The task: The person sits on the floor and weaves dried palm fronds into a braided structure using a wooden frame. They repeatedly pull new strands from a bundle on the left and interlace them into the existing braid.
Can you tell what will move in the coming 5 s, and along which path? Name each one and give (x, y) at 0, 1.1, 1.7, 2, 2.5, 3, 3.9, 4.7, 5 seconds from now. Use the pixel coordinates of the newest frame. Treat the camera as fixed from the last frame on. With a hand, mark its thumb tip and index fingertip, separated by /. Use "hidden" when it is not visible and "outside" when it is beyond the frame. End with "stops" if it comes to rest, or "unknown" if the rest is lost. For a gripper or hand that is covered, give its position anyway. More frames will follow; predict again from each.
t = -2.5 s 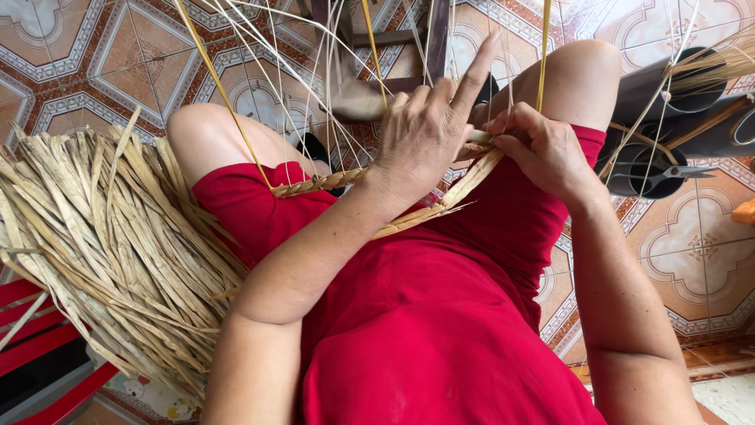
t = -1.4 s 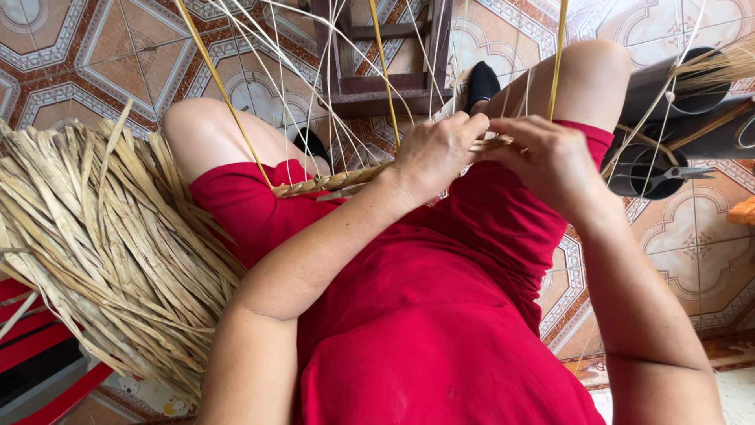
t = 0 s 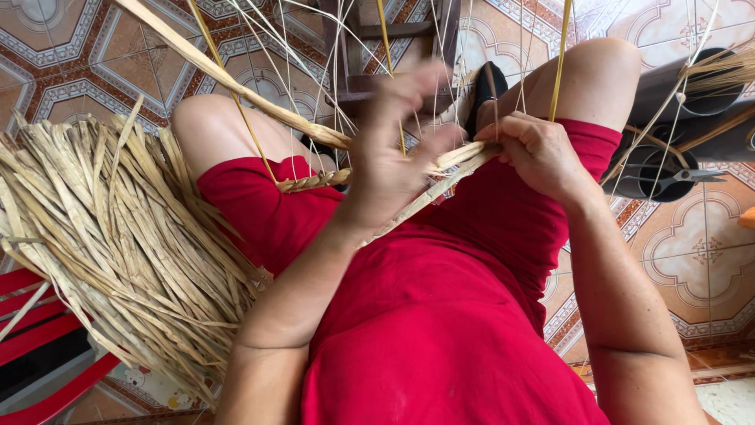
long dried palm strand: (242, 91) (264, 163) (259, 186) (270, 222) (310, 228) (298, 210) (230, 120) (246, 201) (262, 195)
short dried palm strand: (419, 203) (422, 92) (413, 79) (365, 139) (354, 187) (374, 193) (411, 205) (419, 146) (397, 97)
left hand: (463, 139)/(438, 82) (470, 143)/(452, 141) (489, 132)/(487, 129) (430, 148)/(424, 141) (446, 145)/(450, 142) (454, 156)/(433, 146) (421, 146)/(407, 119) (409, 149)/(408, 144) (447, 136)/(429, 134)
right hand: (505, 138)/(484, 136) (485, 133)/(488, 129) (482, 137)/(471, 127) (469, 137)/(478, 131) (490, 118)/(490, 117) (462, 131)/(469, 124) (461, 145)/(458, 133) (446, 157)/(446, 132) (446, 131)/(447, 128)

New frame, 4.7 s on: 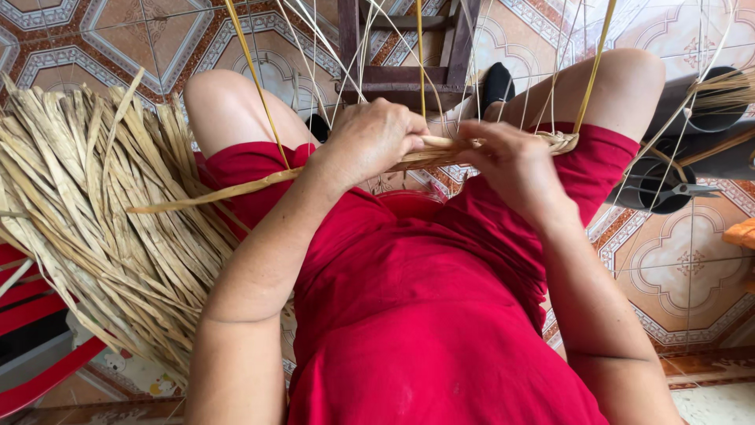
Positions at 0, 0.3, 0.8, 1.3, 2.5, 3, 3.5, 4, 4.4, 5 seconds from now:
long dried palm strand: (254, 187) (270, 182) (292, 240) (305, 245) (344, 114) (278, 154) (316, 166) (351, 177) (378, 185) (369, 204)
short dried palm strand: (436, 143) (418, 91) (408, 87) (456, 120) (411, 175) (419, 185) (409, 149) (398, 107) (387, 126) (373, 148)
left hand: (426, 146)/(425, 140) (468, 135)/(448, 132) (455, 139)/(456, 118) (432, 161)/(434, 143) (444, 81)/(450, 100) (405, 155)/(399, 145) (405, 149)/(407, 151) (417, 136)/(405, 141) (415, 112)/(408, 74) (385, 152)/(393, 150)
right hand: (464, 156)/(465, 131) (463, 130)/(464, 127) (461, 132)/(457, 132) (469, 126)/(470, 117) (461, 125)/(457, 121) (448, 128)/(454, 127) (459, 122)/(454, 117) (433, 136)/(437, 125) (429, 125)/(434, 118) (425, 129)/(423, 118)

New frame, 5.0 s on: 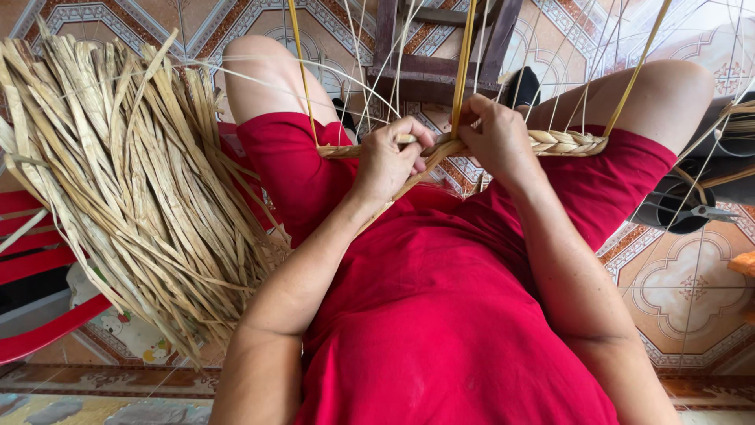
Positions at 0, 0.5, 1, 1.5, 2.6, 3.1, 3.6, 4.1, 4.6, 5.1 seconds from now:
braided weave on a stringed frame: (460, 146) (465, 148) (462, 147) (464, 143) (454, 149) (447, 148) (441, 147) (433, 150) (405, 148) (405, 148)
long dried palm strand: (395, 195) (450, 152) (325, 108) (415, 214) (396, 150) (390, 159) (384, 166) (390, 165) (311, 234) (311, 234)
left hand: (418, 145)/(427, 143) (419, 161)/(436, 128) (439, 151)/(411, 150) (436, 67)/(459, 88) (397, 133)/(389, 132) (427, 100)/(418, 109) (393, 143)/(387, 137) (391, 145)/(381, 146) (182, 127)/(158, 134) (135, 177)/(143, 182)
right hand: (461, 127)/(461, 115) (489, 111)/(484, 103) (444, 131)/(447, 126) (455, 127)/(448, 105) (421, 144)/(418, 126) (428, 124)/(428, 117) (416, 119)/(419, 113) (432, 83)/(434, 85) (505, 34)/(493, 24) (497, 88)/(488, 84)

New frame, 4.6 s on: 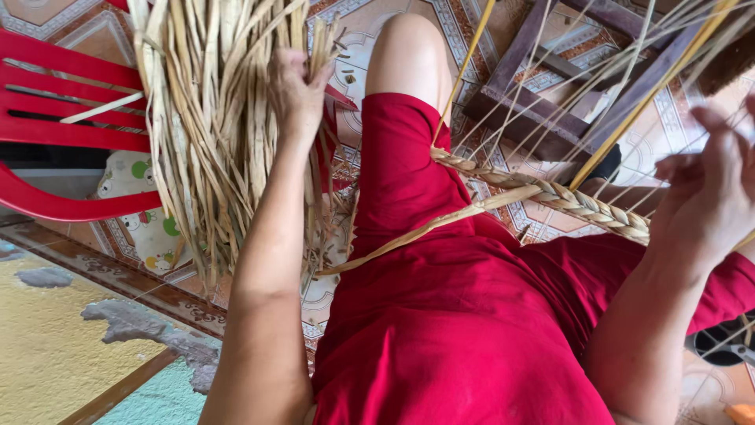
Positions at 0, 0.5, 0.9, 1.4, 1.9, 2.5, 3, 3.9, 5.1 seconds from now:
braided weave on a stringed frame: (564, 198) (564, 198) (564, 198) (600, 200) (595, 209) (597, 207) (597, 208) (599, 209) (592, 204)
long dried palm strand: (425, 228) (425, 228) (425, 228) (426, 232) (427, 235) (468, 228) (451, 185) (420, 105) (388, 62)
wide dried palm strand: (289, 65) (274, 62) (388, 108) (359, 159) (358, 186) (356, 192) (359, 198) (319, 220) (350, 199)
left hand: (327, 63)/(303, 59) (262, 87)/(265, 95) (303, 123)/(316, 111) (547, 186)/(578, 135) (551, 193)/(558, 171) (551, 187)/(554, 174) (528, 202)/(541, 174) (543, 160)/(556, 161) (515, 162)/(522, 160)
right hand: (723, 133)/(714, 117) (677, 177)/(670, 169) (543, 189)/(541, 150) (573, 170)/(565, 166) (566, 174)/(574, 170) (564, 207)/(572, 204) (570, 161)/(573, 165) (561, 168)/(567, 161) (545, 154)/(549, 152)

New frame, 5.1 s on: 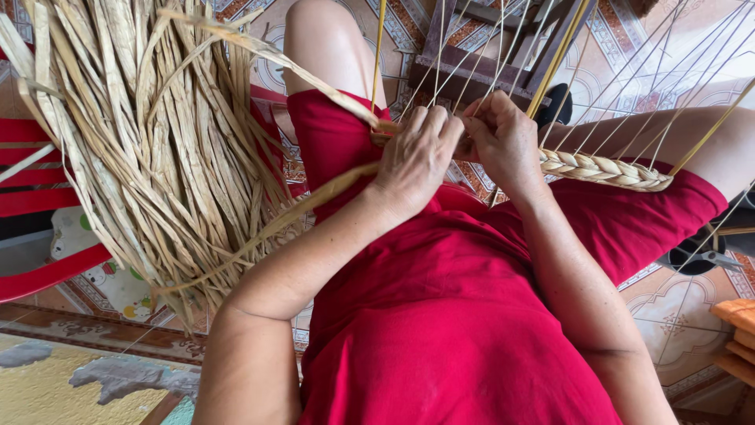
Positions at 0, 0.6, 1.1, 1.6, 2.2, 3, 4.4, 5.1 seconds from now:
braided weave on a stringed frame: (523, 157) (524, 158) (535, 161) (529, 160) (525, 158) (523, 154) (516, 155) (507, 160)
long dried palm strand: (289, 65) (245, 102) (281, 148) (261, 217) (244, 95) (337, 47) (267, 186) (248, 147)
wide dried palm strand: (289, 216) (263, 149) (311, 84) (278, 52) (217, 193) (259, 222) (395, 155) (282, 56)
left hand: (441, 134)/(447, 131) (431, 113)/(401, 119) (429, 50)/(449, 68) (391, 127)/(382, 122) (397, 101)/(383, 88) (410, 123)/(407, 92) (382, 176)/(377, 128) (398, 124)/(392, 135)
right hand: (468, 120)/(471, 117) (448, 125)/(456, 121) (464, 123)/(463, 120) (450, 122)/(455, 117) (426, 134)/(427, 121) (427, 119)/(427, 118) (422, 114)/(425, 109) (414, 126)/(420, 117)

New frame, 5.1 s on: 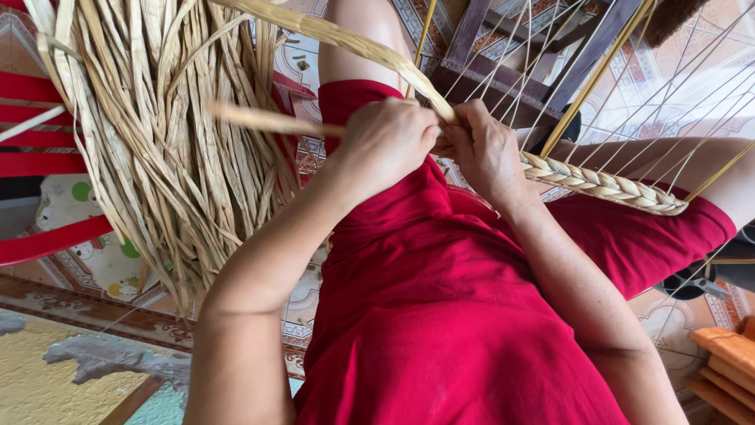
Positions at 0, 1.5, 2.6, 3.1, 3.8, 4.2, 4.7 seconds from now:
long dried palm strand: (283, 123) (360, 187) hidden hidden (472, 50) (399, 27) (345, 44)
wide dried palm strand: (330, 35) (401, 85) (298, 86) (276, 70) (317, 46) (294, 97) (295, 102)
left hand: (437, 119)/(428, 130) outside/(378, 21) (416, 149)/(423, 126) (403, 103)/(385, 101) (436, 97)/(442, 100) (411, 73)/(416, 87) (405, 129)/(391, 114)
right hand: (450, 124)/(458, 115) (439, 115)/(436, 113) (448, 113)/(453, 113) (424, 133)/(431, 127) (448, 119)/(455, 115) (425, 113)/(426, 108) (428, 119)/(436, 117)

